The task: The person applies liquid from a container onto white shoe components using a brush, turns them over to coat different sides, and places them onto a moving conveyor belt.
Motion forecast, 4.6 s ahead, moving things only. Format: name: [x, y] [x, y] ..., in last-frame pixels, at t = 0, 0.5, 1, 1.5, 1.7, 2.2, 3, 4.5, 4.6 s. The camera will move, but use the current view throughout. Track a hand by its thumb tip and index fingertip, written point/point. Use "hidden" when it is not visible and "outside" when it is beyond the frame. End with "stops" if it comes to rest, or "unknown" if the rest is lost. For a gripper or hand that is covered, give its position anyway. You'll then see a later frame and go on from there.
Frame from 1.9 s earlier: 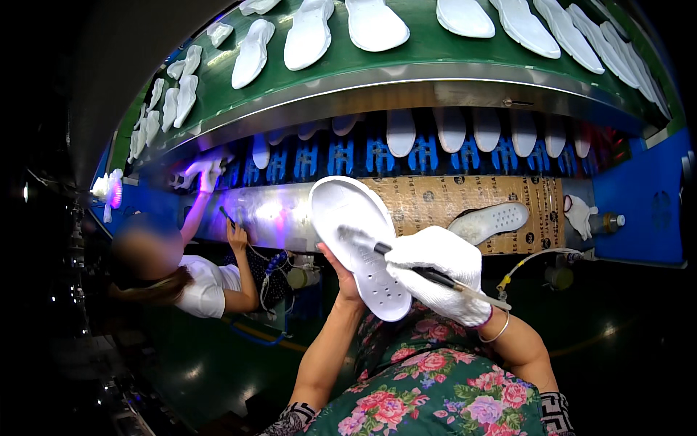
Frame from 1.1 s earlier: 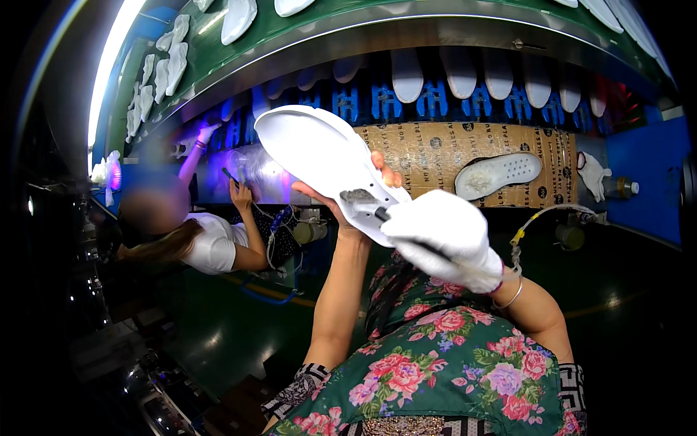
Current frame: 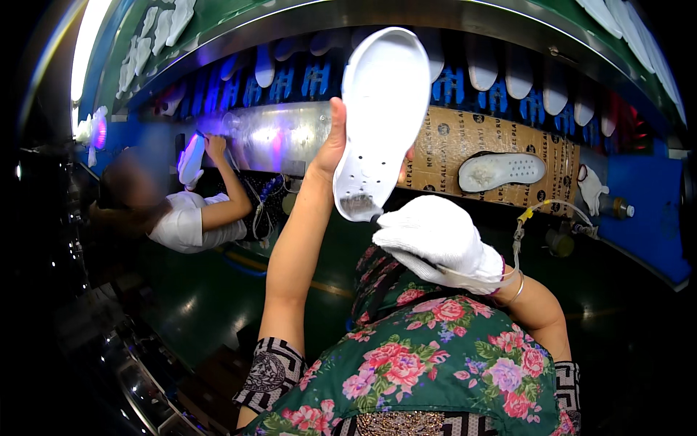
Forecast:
glue brush with feed tube: [392, 231] [392, 240] [438, 161] [413, 207] [406, 204] [394, 176] [376, 186] [377, 204] [359, 221]
white perforated shoe sole: [381, 122] [401, 154] [384, 154] [382, 183] [371, 180] [382, 179] [362, 158] [321, 124] [324, 114]
left hand: [317, 98]/[410, 108] [382, 105]/[419, 133] [365, 139]/[404, 131] [334, 174]/[374, 154] [335, 196]/[385, 151] [345, 189]/[400, 156] [324, 175]/[389, 137] [273, 140]/[350, 106] [267, 131]/[355, 103]
right hand: [397, 244]/[386, 233] [396, 246]/[387, 235] [434, 170]/[434, 154] [408, 217]/[403, 202] [401, 217]/[401, 199] [391, 207]/[378, 184] [384, 197]/[375, 177] [368, 222]/[363, 206] [364, 234]/[353, 222]

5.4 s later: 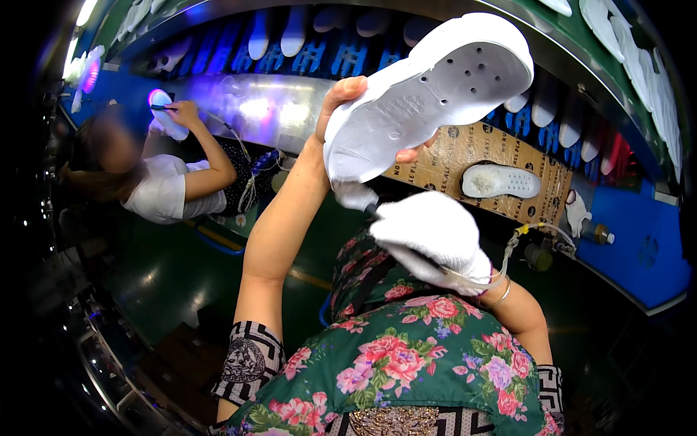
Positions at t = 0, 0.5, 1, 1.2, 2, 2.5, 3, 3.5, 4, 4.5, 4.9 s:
glue brush with feed tube: [387, 223] [447, 131] [486, 134] [494, 144] [511, 170] [517, 179] [512, 171] [498, 156] [499, 134] [439, 161] [456, 170]
white perforated shoe sole: [425, 100] [390, 123] [303, 94] outside hidden hidden hidden hidden hidden hidden hidden
white perforated shoe sole: outside outside outside outside outside outside outside outside [169, 112] [395, 202] [417, 177]
left hand: [351, 75]/[432, 82] [351, 103]/[409, 106] [237, 111]/[336, 73] outside outside outside outside outside [156, 150]/[145, 141] [370, 151]/[404, 150] [347, 153]/[443, 164]
right hand: [392, 241]/[384, 232] [441, 136]/[443, 121] [497, 141]/[497, 129] [509, 147]/[505, 137] [526, 174]/[522, 164] [532, 183]/[526, 173] [526, 175]/[520, 168] [514, 158]/[509, 152] [514, 136]/[507, 123] [457, 174]/[456, 158] [454, 182]/[458, 160]

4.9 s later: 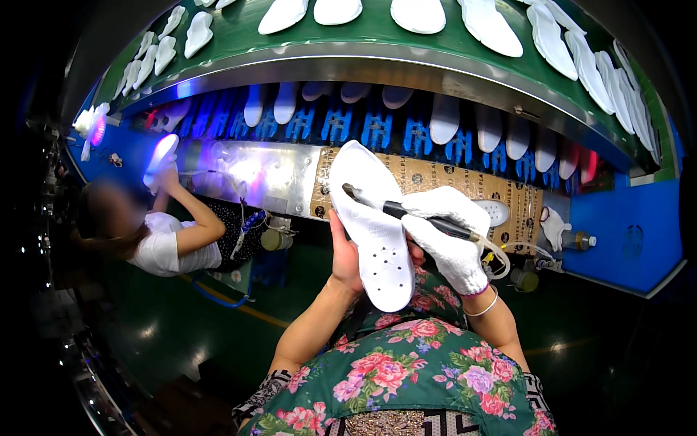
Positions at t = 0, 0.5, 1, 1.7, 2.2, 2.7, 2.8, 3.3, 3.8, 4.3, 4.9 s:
glue brush with feed tube: [408, 215] [371, 222] [361, 201] [337, 225] [321, 252] [335, 225] [326, 234] [322, 245] [356, 196] [352, 210] [335, 190]
white perforated shoe sole: [372, 225] [366, 219] [321, 201] [271, 180] [269, 175] [276, 155] [280, 151] [314, 170] [296, 155] [320, 200] [302, 181]
left hand: [324, 211]/[405, 211] [329, 211]/[384, 191] [281, 200]/[334, 173] [243, 195]/[322, 178] [233, 186]/[302, 166] [245, 147]/[324, 141] [248, 140]/[327, 135] [306, 133]/[349, 150] [285, 129]/[342, 136] [310, 195]/[337, 183] [282, 193]/[334, 167]
right hand: [407, 225]/[410, 206] [383, 233]/[374, 217] [355, 222]/[353, 206] [334, 245]/[326, 232] [325, 264]/[313, 254] [333, 243]/[324, 230] [330, 248]/[316, 237] [330, 259]/[314, 249] [362, 201]/[358, 190] [353, 217]/[349, 205] [335, 207]/[330, 191]

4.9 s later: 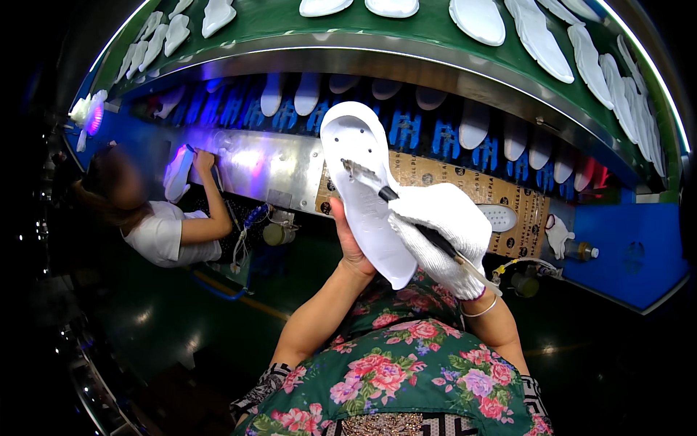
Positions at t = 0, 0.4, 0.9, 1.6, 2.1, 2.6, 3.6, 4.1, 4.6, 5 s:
glue brush with feed tube: [403, 207] [402, 203] [404, 206] [397, 220] [384, 243] [390, 248] [355, 263] [390, 175] [430, 182] [430, 191]
white perforated shoe sole: [367, 194] [392, 192] [372, 181] [346, 164] [343, 162] [347, 170] [372, 160] [349, 181] [266, 132] hidden
left hand: [325, 198]/[377, 171] [359, 201]/[408, 183] [336, 189]/[388, 166] [302, 176]/[374, 146] [297, 179]/[360, 146] [296, 179]/[366, 155] [309, 149]/[376, 137] [314, 175]/[363, 166] [216, 152]/[292, 114] [280, 29]/[310, 26]
right hand: [400, 224]/[401, 209] [399, 221]/[397, 201] [405, 218]/[405, 197] [392, 230]/[391, 215] [381, 251]/[379, 241] [382, 260]/[379, 248] [361, 270]/[354, 261] [389, 185]/[387, 173] [439, 186]/[438, 176] [439, 191]/[439, 183]

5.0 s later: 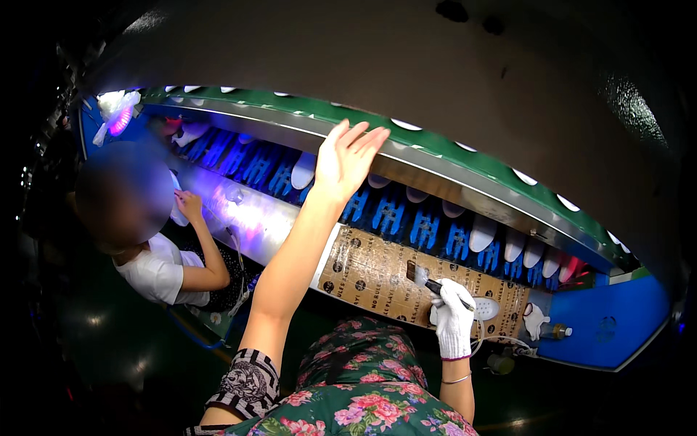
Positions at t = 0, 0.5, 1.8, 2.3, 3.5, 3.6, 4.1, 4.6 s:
glue brush with feed tube: [438, 289] [443, 292] [422, 319] [440, 307] [383, 329] [387, 314] [357, 338] [365, 316]
white perforated shoe sole: hidden hidden [391, 341] [408, 316] [357, 299] [350, 297] [325, 271] [308, 260]
left hand: [337, 115]/[360, 117] [341, 88]/[331, 79] [356, 302]/[391, 305] [355, 292]/[412, 285] [306, 283]/[365, 267] [297, 280]/[361, 264] [278, 272]/[354, 267] [260, 252]/[332, 245]
right hand: [446, 290]/[447, 282] [451, 292]/[449, 286] [426, 324]/[422, 309] [437, 315]/[442, 300] [382, 334]/[379, 323] [382, 328]/[380, 317] [361, 345]/[355, 339] [360, 327]/[358, 318]

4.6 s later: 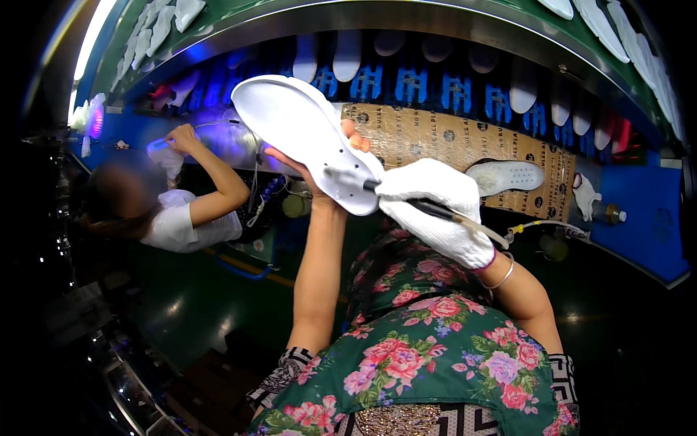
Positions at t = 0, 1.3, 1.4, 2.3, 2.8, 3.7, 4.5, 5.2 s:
glue brush with feed tube: [392, 194] [367, 218] [365, 219] [406, 172] [394, 174] [371, 170] [380, 184] [392, 186]
white perforated shoe sole: [309, 142] [380, 137] [379, 138] [386, 170] [358, 157] [362, 140] [330, 121] [326, 116]
left hand: [262, 155]/[341, 120] [365, 91]/[397, 121] [365, 92]/[397, 122] [352, 158]/[381, 140] [315, 173]/[372, 131] [331, 161]/[391, 127] [286, 142]/[362, 103] [277, 141]/[349, 97]
right hand: [389, 211]/[382, 198] [369, 233]/[354, 223] [371, 232]/[358, 220] [407, 180]/[405, 167] [394, 188]/[391, 168] [376, 185]/[369, 167] [375, 195]/[373, 178] [382, 206]/[377, 193]

